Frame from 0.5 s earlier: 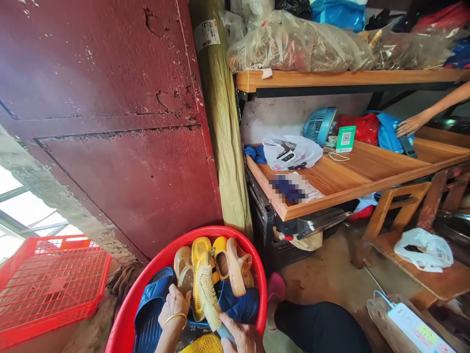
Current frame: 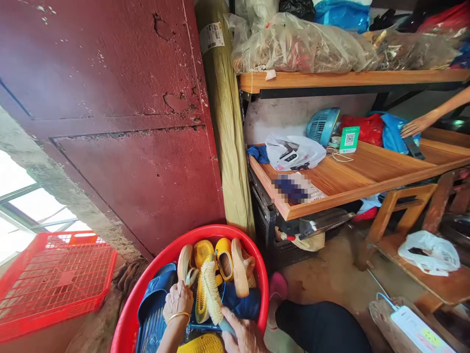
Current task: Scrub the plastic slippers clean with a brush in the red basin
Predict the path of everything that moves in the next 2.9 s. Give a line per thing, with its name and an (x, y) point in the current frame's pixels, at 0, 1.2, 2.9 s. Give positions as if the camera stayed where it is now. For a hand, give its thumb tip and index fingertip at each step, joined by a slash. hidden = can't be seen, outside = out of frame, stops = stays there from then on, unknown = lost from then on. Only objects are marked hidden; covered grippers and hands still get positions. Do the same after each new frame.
scrub brush with blue handle: (213, 296) (213, 305) outside
beige flip-flop with brown tread: (185, 271) (162, 311) (176, 306)
left hand: (185, 290)/(184, 289) (150, 316)/(147, 318) (174, 323)/(174, 313)
right hand: (224, 337)/(221, 311) (225, 337)/(219, 315) outside

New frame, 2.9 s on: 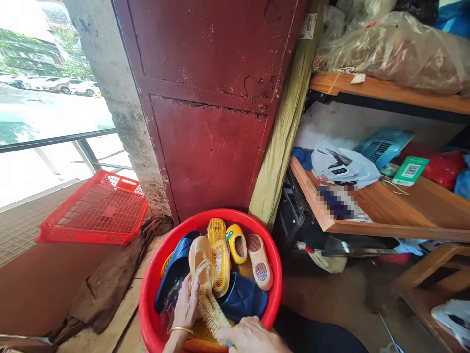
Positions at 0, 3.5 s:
scrub brush with blue handle: (214, 316) (218, 255)
beige flip-flop with brown tread: (201, 269) (198, 286)
left hand: (196, 281)/(194, 273) (197, 288)/(193, 283)
right hand: (236, 351)/(222, 347) (224, 282)/(220, 265)

